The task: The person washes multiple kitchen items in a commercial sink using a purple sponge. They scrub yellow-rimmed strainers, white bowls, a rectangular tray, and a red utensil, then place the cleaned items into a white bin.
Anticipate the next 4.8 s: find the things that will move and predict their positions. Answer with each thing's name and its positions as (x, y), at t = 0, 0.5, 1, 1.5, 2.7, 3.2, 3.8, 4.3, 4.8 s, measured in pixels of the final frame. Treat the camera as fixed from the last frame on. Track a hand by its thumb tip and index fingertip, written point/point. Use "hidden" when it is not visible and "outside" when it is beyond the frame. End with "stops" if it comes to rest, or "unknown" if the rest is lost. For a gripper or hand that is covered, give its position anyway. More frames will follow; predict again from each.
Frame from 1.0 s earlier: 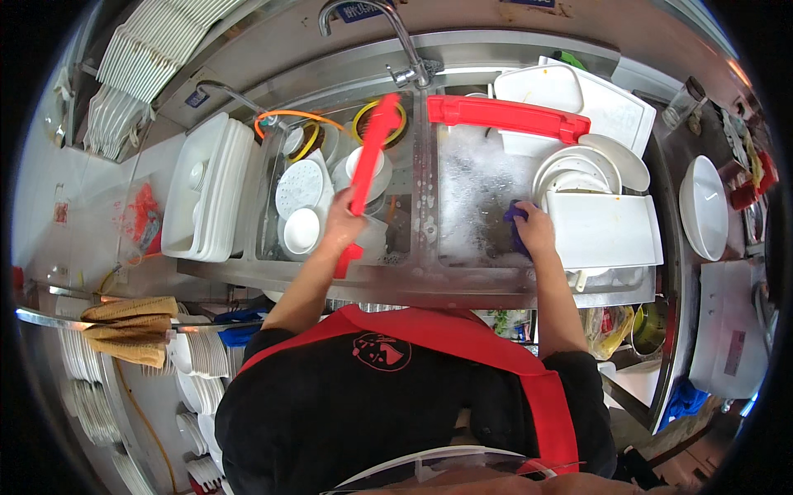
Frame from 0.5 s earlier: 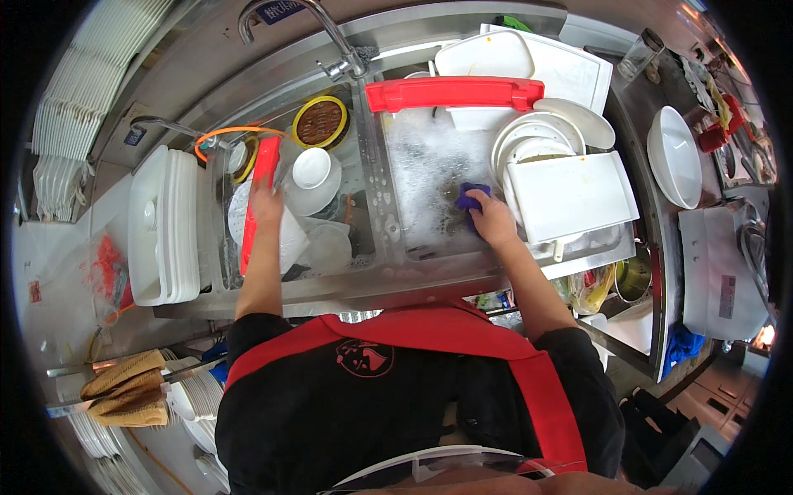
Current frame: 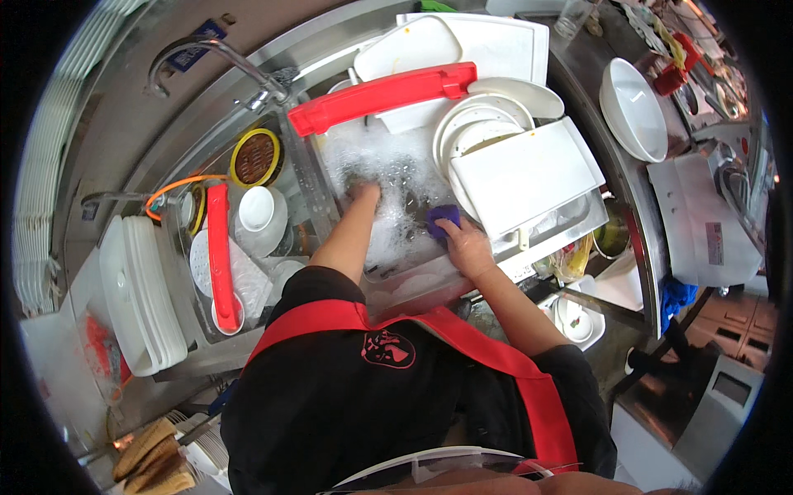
purple sponge cloth: (442, 219) (439, 220) (437, 218) (437, 216) (455, 221) (516, 218) stops
left hand: (381, 189)/(367, 183) (407, 234)/(400, 226) (396, 195)/(398, 184) (390, 209)/(395, 205) (443, 216)/(435, 201) (514, 192)/(513, 179) (438, 302)/(443, 293) (496, 347)/(503, 340) (584, 366)/(588, 360)
right hand: (452, 238)/(440, 222) (448, 239)/(436, 222) (445, 237)/(435, 221) (443, 236)/(434, 220) (464, 232)/(457, 220) (536, 273)/(542, 255) (483, 478)/(481, 476) (502, 471)/(500, 468) (521, 479)/(518, 477)

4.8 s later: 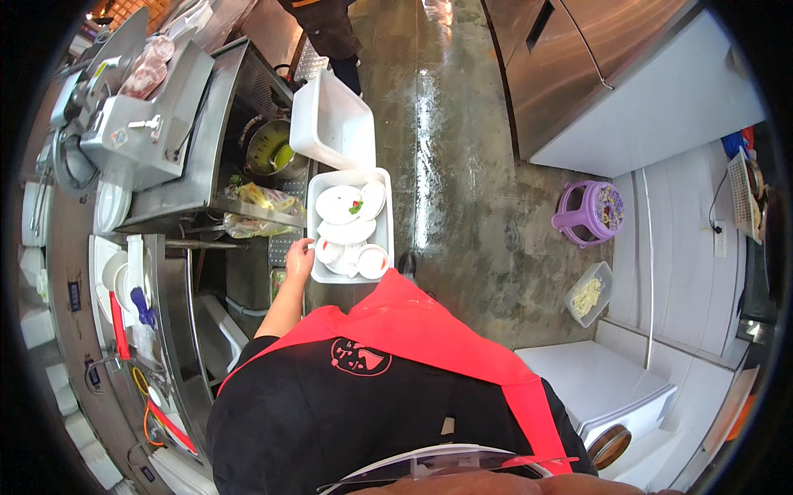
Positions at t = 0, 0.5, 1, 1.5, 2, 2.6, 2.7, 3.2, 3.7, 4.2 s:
empty white plastic bin: (333, 121) (333, 121) (333, 127) (335, 134) (387, 90) (416, 7) outside outside outside outside
left hand: (309, 251)/(310, 242) (319, 179)/(318, 173) (322, 147)/(323, 146) (314, 156)/(313, 157) (393, 74)/(391, 73) outside outside outside outside outside/(345, 1)
right hand: (499, 357)/(498, 357) (510, 265)/(509, 267) (509, 181)/(509, 185) (525, 148)/(527, 154) (526, 124)/(527, 130) (508, 48)/(511, 50) (479, 3)/(481, 4) outside outside outside

